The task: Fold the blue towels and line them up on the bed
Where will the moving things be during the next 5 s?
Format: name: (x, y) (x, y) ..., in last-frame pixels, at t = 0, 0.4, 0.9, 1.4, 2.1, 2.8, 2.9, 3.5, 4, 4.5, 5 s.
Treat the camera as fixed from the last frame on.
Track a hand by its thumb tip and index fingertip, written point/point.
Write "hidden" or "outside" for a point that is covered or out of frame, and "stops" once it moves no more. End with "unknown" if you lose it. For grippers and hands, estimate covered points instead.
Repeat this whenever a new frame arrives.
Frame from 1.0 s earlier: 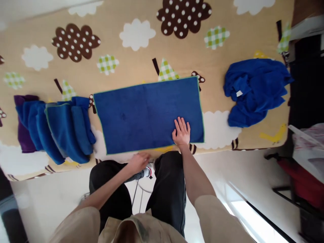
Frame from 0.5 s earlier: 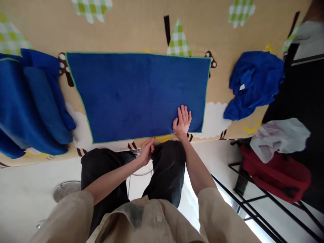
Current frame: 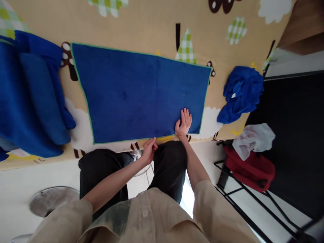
blue towel with green trim: (144, 96) (144, 96) (141, 95) (139, 90) (138, 95) hidden hidden hidden (238, 229) (172, 127) (168, 15)
left hand: (156, 137)/(154, 143) (157, 137)/(156, 145) (157, 137)/(156, 145) (156, 140)/(155, 149) (43, 164)/(55, 161) unknown
right hand: (178, 120)/(180, 110) (179, 82)/(179, 78) (155, 55)/(158, 54) unknown

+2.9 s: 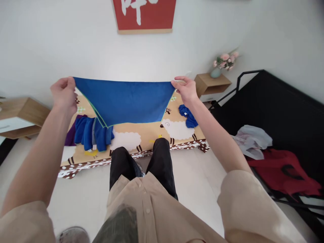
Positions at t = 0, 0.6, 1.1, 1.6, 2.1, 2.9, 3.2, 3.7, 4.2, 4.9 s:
blue towel with green trim: (129, 101) (140, 105) (143, 112) (144, 118) (137, 101) (144, 127) (144, 132) stops
right hand: (169, 78)/(173, 80) (183, 89)/(184, 90) (178, 101)/(183, 101) (169, 105)/(173, 104) (161, 100)/(164, 100) (162, 133)/(165, 133) (163, 138)/(167, 138) (163, 139)/(168, 140) (161, 131)/(164, 132) (156, 116)/(158, 117)

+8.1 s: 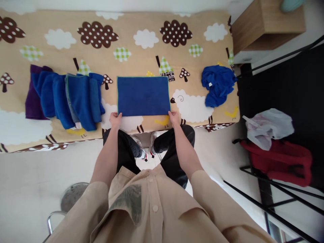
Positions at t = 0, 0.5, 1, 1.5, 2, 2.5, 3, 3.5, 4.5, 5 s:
blue towel with green trim: (143, 96) (145, 103) (147, 108) (146, 107) (146, 104) (145, 111) (146, 111) (146, 112) stops
left hand: (121, 114)/(118, 114) (120, 122)/(118, 117) (123, 126)/(123, 122) (123, 124)/(125, 120) (123, 121)/(124, 118) (122, 124)/(120, 126) (124, 126)/(120, 124) (123, 128)/(120, 126) (125, 128)/(127, 121) (122, 133)/(126, 129)
right hand: (169, 112)/(172, 113) (171, 119)/(170, 118) (170, 123)/(170, 120) (171, 121)/(171, 119) (170, 117)/(171, 116) (171, 121)/(172, 121) (171, 119)/(173, 120) (172, 120)/(172, 120) (169, 123)/(166, 119) (172, 125)/(169, 121)

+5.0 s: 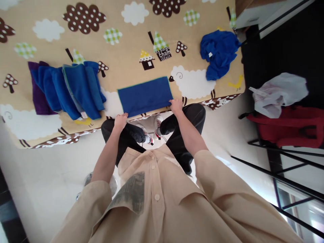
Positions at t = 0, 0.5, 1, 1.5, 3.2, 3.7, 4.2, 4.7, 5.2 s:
blue towel with green trim: (145, 97) (145, 95) (145, 95) (146, 95) (145, 99) (146, 102) (145, 100) (145, 100) (147, 103)
left hand: (124, 118)/(127, 114) (124, 115)/(125, 113) (122, 112)/(122, 113) (123, 113)/(121, 107) (122, 113)/(122, 114) (121, 112)/(123, 115) (130, 115)/(129, 108) (128, 114)/(129, 105) (124, 117)/(127, 111)
right hand: (172, 104)/(169, 101) (172, 100)/(172, 99) (173, 96)/(174, 99) (174, 99)/(173, 94) (171, 98)/(172, 101) (172, 97)/(173, 102) (167, 99)/(166, 94) (166, 102)/(162, 96) (172, 101)/(168, 99)

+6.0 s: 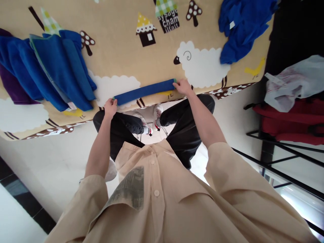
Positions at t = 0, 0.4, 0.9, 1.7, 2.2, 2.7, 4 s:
blue towel with green trim: (145, 90) (145, 91) (141, 92) (139, 94) (102, 75) (49, 66) (30, 56)
left hand: (116, 100)/(116, 101) (116, 101)/(115, 100) (136, 100)/(133, 90) (130, 92)/(130, 93) (103, 71)/(103, 68) (70, 74)/(63, 64) (61, 68)/(8, 35)
right hand: (171, 81)/(175, 85) (171, 82)/(175, 87) (159, 91)/(158, 83) (166, 90)/(159, 84) (144, 95)/(141, 91) (93, 96)/(97, 91) (98, 100)/(102, 75)

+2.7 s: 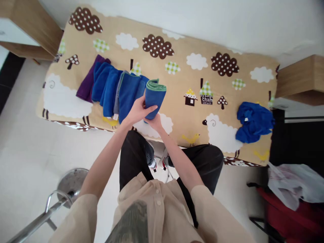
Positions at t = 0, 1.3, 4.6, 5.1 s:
blue towel with green trim: (154, 99) (147, 92) (178, 135) (178, 135)
plain blue towel: hidden hidden (122, 182) (121, 190)
left hand: (158, 106)/(154, 98) (156, 101)/(142, 76) unknown
right hand: (142, 117)/(146, 114) (142, 121)/(155, 107) (164, 182)/(158, 178) (192, 185)/(185, 176)

